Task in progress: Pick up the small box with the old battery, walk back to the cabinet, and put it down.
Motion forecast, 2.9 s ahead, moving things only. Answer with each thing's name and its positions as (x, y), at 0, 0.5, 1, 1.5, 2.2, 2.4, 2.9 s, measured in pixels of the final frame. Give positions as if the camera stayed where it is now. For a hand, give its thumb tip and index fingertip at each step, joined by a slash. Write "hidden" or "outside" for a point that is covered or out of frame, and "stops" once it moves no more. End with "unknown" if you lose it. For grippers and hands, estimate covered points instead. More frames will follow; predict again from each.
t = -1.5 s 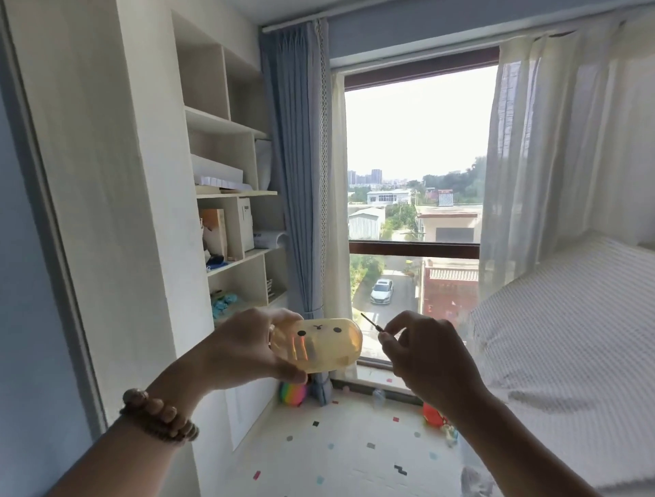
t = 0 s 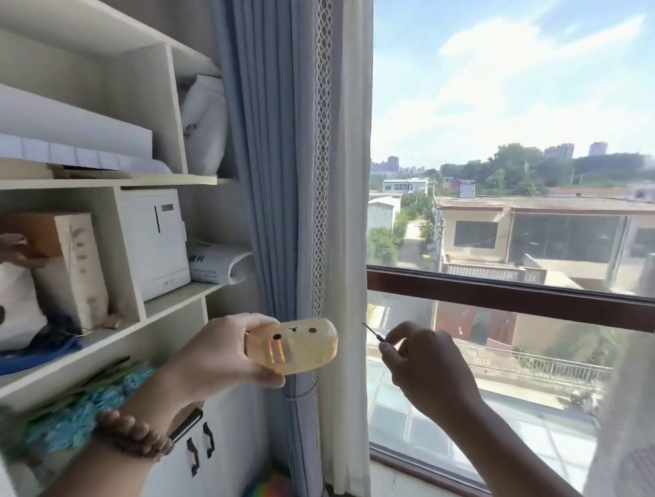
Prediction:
small translucent yellow box with a bear face: (293, 345) (273, 285) (209, 287) (189, 287) (180, 290) stops
small black screwdriver: (380, 337) (323, 277) (252, 275) (213, 274) (198, 284) stops
left hand: (285, 389)/(286, 331) (282, 308)/(265, 278) (218, 306)/(198, 281) (194, 301)/(176, 280) (183, 302)/(169, 285) (179, 300)/(162, 287) (177, 300)/(154, 283)
right hand: (383, 342)/(385, 347) (326, 276)/(322, 278) (256, 273)/(254, 281) (215, 271)/(214, 275) (199, 282)/(203, 287) stops

